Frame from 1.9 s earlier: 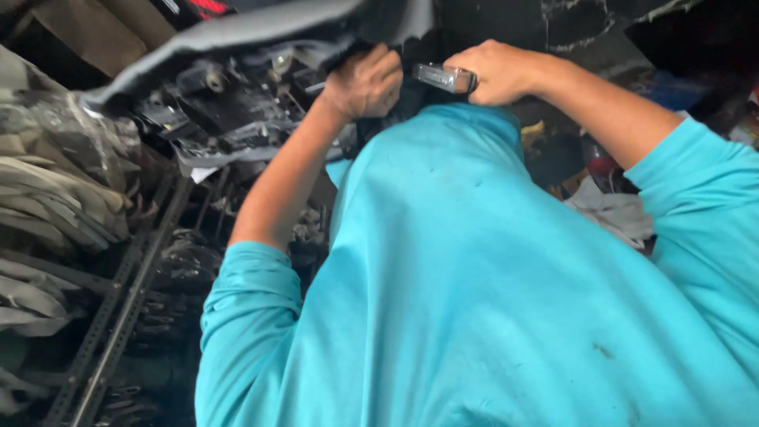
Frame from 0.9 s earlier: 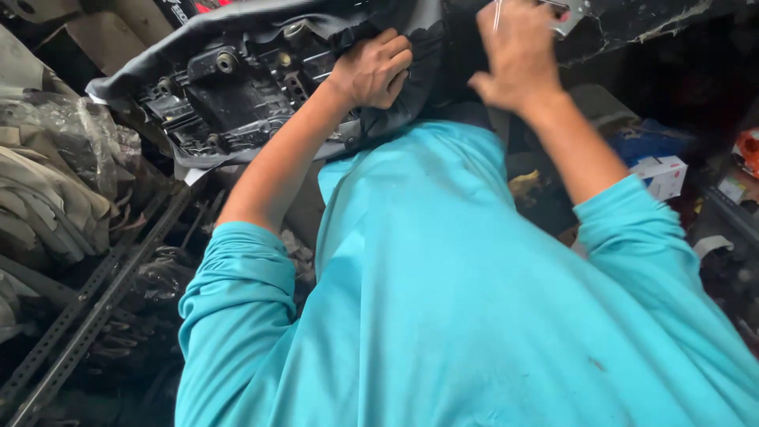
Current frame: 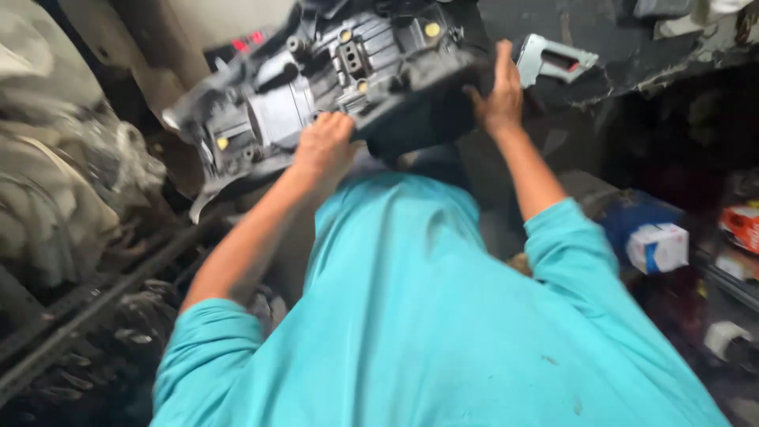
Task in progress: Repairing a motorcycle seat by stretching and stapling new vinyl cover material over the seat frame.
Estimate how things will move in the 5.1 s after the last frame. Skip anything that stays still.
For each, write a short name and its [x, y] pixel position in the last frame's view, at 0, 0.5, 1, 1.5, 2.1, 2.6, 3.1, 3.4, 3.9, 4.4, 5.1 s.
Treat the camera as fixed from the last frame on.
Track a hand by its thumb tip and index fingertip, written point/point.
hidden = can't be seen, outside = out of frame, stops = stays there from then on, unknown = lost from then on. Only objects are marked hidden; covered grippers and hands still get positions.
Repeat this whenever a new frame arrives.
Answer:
motorcycle seat with dark vinyl cover: [332, 89] outside [404, 1] outside outside [393, 18] outside outside outside outside outside
left hand: [351, 144]/[344, 128] outside [348, 32]/[351, 23] outside outside outside/[226, 12] [305, 122]/[292, 131] [327, 105]/[323, 99] [307, 65]/[296, 41] [327, 65]/[328, 55] [339, 66]/[345, 57]
right hand: [466, 91]/[493, 55] [459, 7]/[411, 8] outside outside outside outside outside outside outside [340, 59]/[334, 41] [359, 46]/[363, 36]

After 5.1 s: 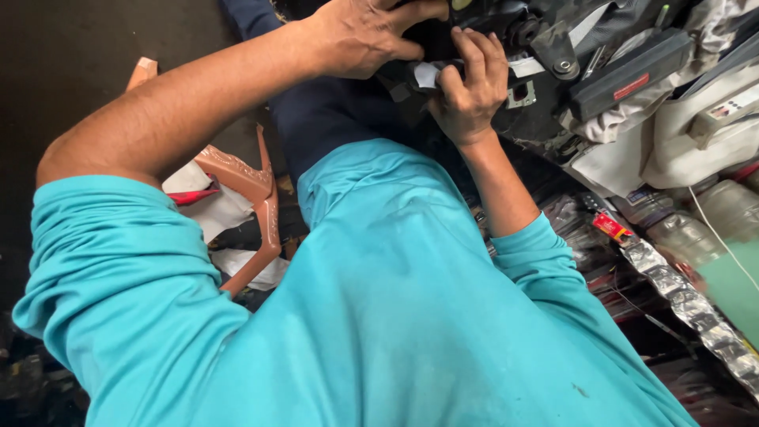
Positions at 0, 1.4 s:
motorcycle seat with dark vinyl cover: [498, 30] [482, 59]
left hand: [394, 56]/[409, 59] [426, 55]/[426, 47]
right hand: [435, 73]/[453, 80] [451, 88]/[463, 90]

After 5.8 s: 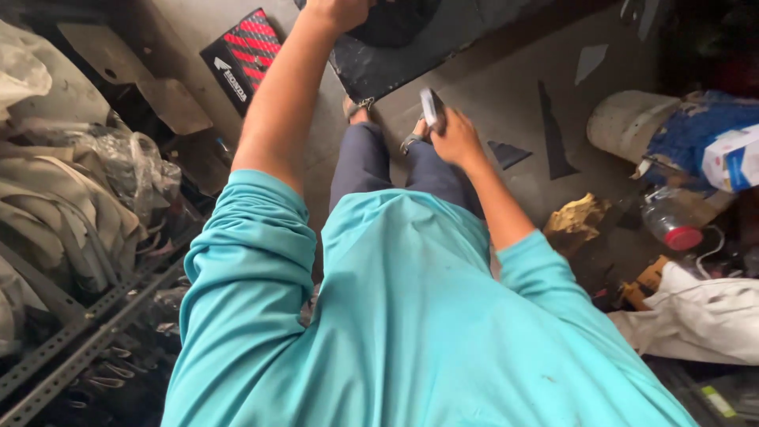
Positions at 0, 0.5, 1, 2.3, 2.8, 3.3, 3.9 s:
motorcycle seat with dark vinyl cover: hidden [363, 5] outside outside [349, 9] [355, 5] outside
metal staple gun: [432, 110] [416, 129] [406, 37] stops
right hand: [433, 131]/[442, 108] [439, 136]/[443, 123] outside/[455, 0] [320, 76]/[330, 15] unknown

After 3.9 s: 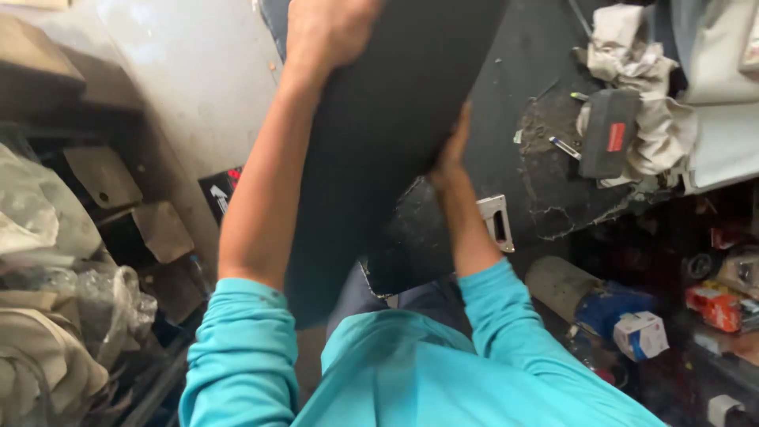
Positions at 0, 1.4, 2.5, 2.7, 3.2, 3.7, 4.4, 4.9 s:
motorcycle seat with dark vinyl cover: [379, 125] [368, 193] [374, 216] [362, 221] [347, 238] [398, 220] [412, 253] [420, 222]
right hand: [466, 96]/[415, 93] [487, 193]/[498, 174] [534, 91]/[538, 94] [467, 237]/[462, 214] [397, 178]/[399, 143] [415, 199]/[410, 165] [410, 162]/[425, 161] [463, 190]/[445, 177]

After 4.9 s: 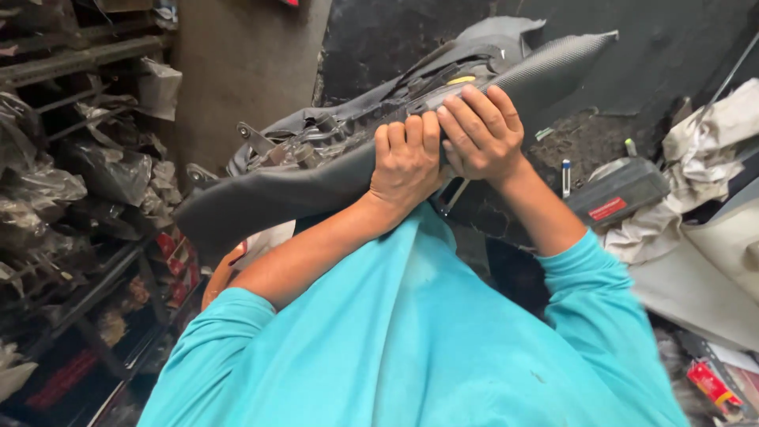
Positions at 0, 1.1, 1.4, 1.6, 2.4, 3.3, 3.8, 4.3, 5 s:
motorcycle seat with dark vinyl cover: [385, 130] [334, 85] [329, 94] [325, 94] [326, 105] [326, 112] [325, 107] [380, 87] [374, 90]
metal staple gun: [451, 193] [436, 152] [440, 145] [445, 148] [445, 110] [459, 117] [486, 147] [557, 140] [532, 151]
left hand: [440, 145]/[427, 110] [417, 121]/[430, 99] [418, 126]/[428, 98] [418, 127]/[430, 101] [410, 111]/[424, 95] [418, 109]/[424, 95] [414, 118]/[429, 101] [407, 129]/[413, 87] [460, 116]/[398, 52]
right hand: [446, 138]/[444, 110] [435, 153]/[452, 154] [404, 147]/[447, 147] [408, 148]/[444, 150] [429, 122]/[441, 134] [442, 125]/[452, 131] [467, 151]/[478, 153] [498, 156]/[534, 139] [528, 158]/[545, 146]

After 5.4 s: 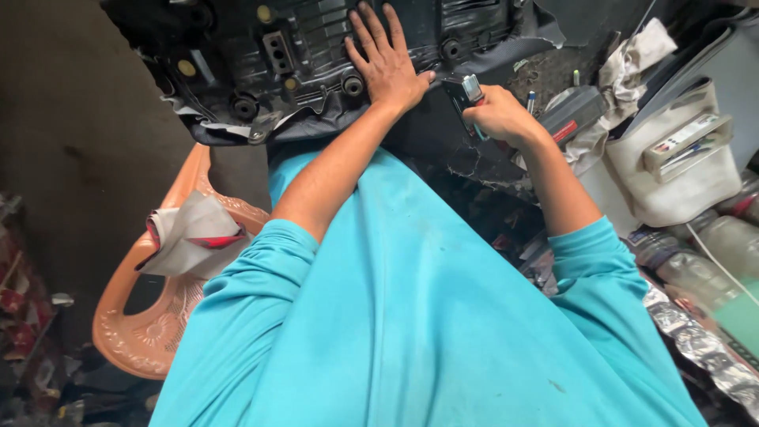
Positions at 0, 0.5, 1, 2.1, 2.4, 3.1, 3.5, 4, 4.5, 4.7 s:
motorcycle seat with dark vinyl cover: [326, 53] [323, 68] [331, 47] [349, 22] outside [547, 17] [473, 40] outside outside outside
metal staple gun: [467, 104] [458, 101] [457, 95] [480, 126] [469, 107] stops
left hand: [434, 72]/[382, 4] [420, 87]/[397, 19] [396, 109]/[407, 25] [382, 88]/[403, 23] [388, 52]/outside outside outside outside outside outside
right hand: [469, 118]/[470, 115] [453, 105]/[462, 115] [454, 100]/[463, 106] [461, 132]/[474, 133] [427, 111]/[448, 102] [649, 63]/[624, 38] [482, 61]/[537, 29] outside outside outside

